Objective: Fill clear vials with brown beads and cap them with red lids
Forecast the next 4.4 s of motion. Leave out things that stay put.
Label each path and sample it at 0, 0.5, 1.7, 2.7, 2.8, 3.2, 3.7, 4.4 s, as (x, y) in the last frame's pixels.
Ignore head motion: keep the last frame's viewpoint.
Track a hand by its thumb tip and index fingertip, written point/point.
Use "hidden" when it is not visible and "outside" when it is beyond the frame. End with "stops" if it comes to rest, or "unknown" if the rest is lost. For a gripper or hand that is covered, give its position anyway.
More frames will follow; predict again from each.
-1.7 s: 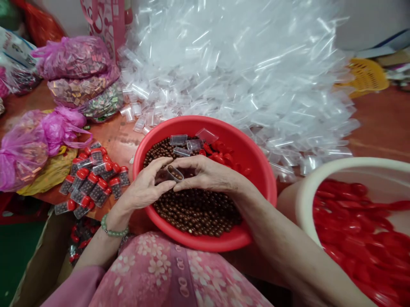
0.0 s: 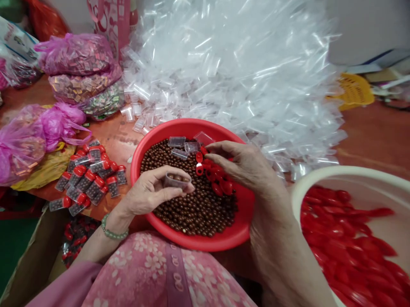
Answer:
clear vial: (176, 181) (175, 172) (173, 174) (171, 172) (172, 173) (175, 178) (174, 173) (172, 173)
red lid: hidden (201, 157) (189, 159) (191, 161) (187, 157) (187, 156) (183, 162) (172, 165)
left hand: (185, 191)/(187, 180) (186, 182)/(185, 169) (182, 179)/(182, 169) (182, 181)/(185, 171) (181, 184)/(184, 170) (182, 187)/(187, 179) (184, 182)/(188, 173) (184, 181)/(187, 175)
right hand: (206, 155)/(201, 151) (206, 169)/(196, 172) (191, 161)/(184, 152) (196, 164)/(190, 160) (190, 158)/(186, 154) (189, 156)/(188, 152) (186, 164)/(182, 158) (176, 168)/(172, 168)

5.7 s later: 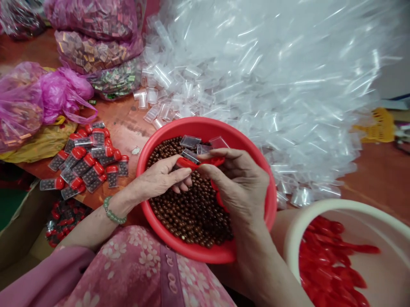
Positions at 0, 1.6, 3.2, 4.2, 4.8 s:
clear vial: (182, 170) (174, 178) (90, 191) stops
red lid: (187, 163) (180, 163) (87, 182) stops
clear vial: (219, 143) (219, 143) (219, 143) (186, 175) (179, 179)
left hand: (198, 169)/(191, 177) (184, 147)/(193, 166) unknown
right hand: (200, 165)/(210, 152) (162, 182)/(178, 149) (214, 171)/(219, 170) (179, 182)/(187, 179) (178, 190)/(165, 191)

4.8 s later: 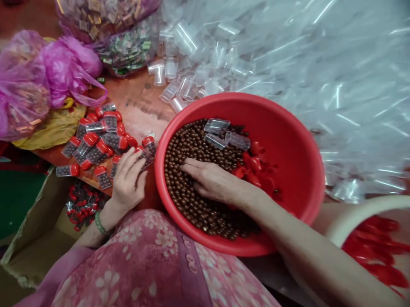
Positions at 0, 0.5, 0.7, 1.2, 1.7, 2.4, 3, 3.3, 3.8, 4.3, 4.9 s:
clear vial: (203, 168) (195, 173) (201, 174) (194, 166) (194, 177) (207, 173) (212, 166) (208, 163) (203, 163) (204, 164) (208, 164)
red lid: hidden hidden hidden hidden hidden hidden hidden (221, 177) (248, 164) (247, 166) (242, 167)
left hand: (142, 172)/(145, 159) (79, 171)/(69, 163) (71, 188)/(65, 182) (131, 177)/(136, 166) (180, 185)/(194, 165) (212, 181)/(219, 174) (217, 174)/(216, 168) (222, 172)/(216, 167) (218, 175)/(217, 165) (233, 175)/(221, 165) (237, 176)/(222, 167)
right hand: (198, 179)/(183, 179) (193, 182)/(185, 168) (200, 180)/(193, 164) (194, 160)/(193, 161) (191, 169)/(195, 176) (206, 179)/(195, 181) (250, 172)/(237, 167) (233, 173)/(229, 173) (240, 168)/(238, 169) (269, 170)/(265, 167) (243, 160)/(234, 156)

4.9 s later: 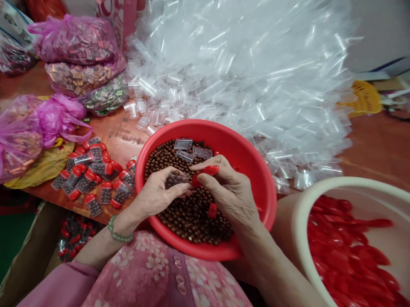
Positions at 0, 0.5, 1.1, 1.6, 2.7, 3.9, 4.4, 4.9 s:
clear vial: (177, 180) (171, 174) (174, 178) (181, 183) (178, 182) (177, 181) (176, 180) (174, 183)
red lid: (197, 179) (192, 177) (187, 180) (198, 169) (183, 171) (181, 170) (179, 169) (179, 173)
left hand: (197, 186)/(188, 181) (193, 180)/(182, 173) (189, 186)/(184, 178) (192, 190)/(192, 183) (190, 192)/(197, 182) (193, 191)/(185, 193) (196, 189)/(182, 193) (196, 192)/(184, 193)
right hand: (197, 173)/(190, 171) (201, 178)/(210, 168) (188, 185)/(178, 167) (194, 174)/(196, 158) (181, 176)/(179, 165) (182, 170)/(186, 170) (182, 170)/(186, 171) (183, 176)/(183, 177)

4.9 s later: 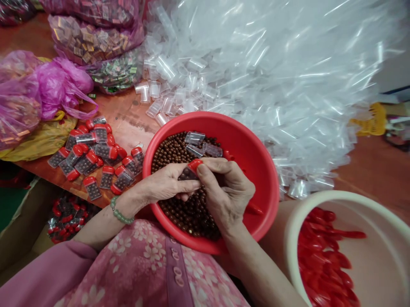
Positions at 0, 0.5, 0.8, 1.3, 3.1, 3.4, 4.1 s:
red lid: (195, 165) (200, 173) (197, 173) (195, 165) hidden hidden hidden
left hand: (217, 187)/(196, 185) (209, 192)/(198, 193) (202, 192)/(195, 193) (209, 188)/(196, 186) unknown
right hand: (200, 169)/(200, 169) (201, 177)/(205, 175) (198, 177)/(201, 177) (177, 190)/(194, 160) (209, 152)/(206, 142) (202, 156)/(205, 152) (182, 191)/(188, 190)

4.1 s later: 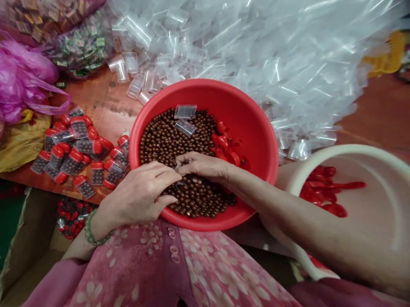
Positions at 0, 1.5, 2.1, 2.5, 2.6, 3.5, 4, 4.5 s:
clear vial: hidden (186, 166) (183, 165) (183, 161) (187, 161) (183, 162) (181, 158) (179, 154)
left hand: (177, 196)/(185, 181) (190, 175)/(191, 166) (192, 176)/(194, 167) (197, 172)/(198, 162) (198, 172)/(199, 164) (201, 168)/(195, 162) (205, 164)/(192, 160) (200, 159)/(190, 156)
right hand: (175, 176)/(181, 174) (202, 181)/(192, 166) (207, 167)/(208, 159) (218, 175)/(216, 177) (222, 175)/(216, 175) (226, 159)/(229, 151) (228, 156)/(232, 145) (223, 160)/(229, 148)

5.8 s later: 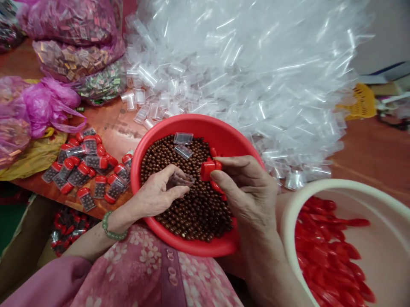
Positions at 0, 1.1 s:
red lid: (208, 170) (187, 178)
right hand: (209, 172)/(211, 164) (174, 200)/(180, 168)

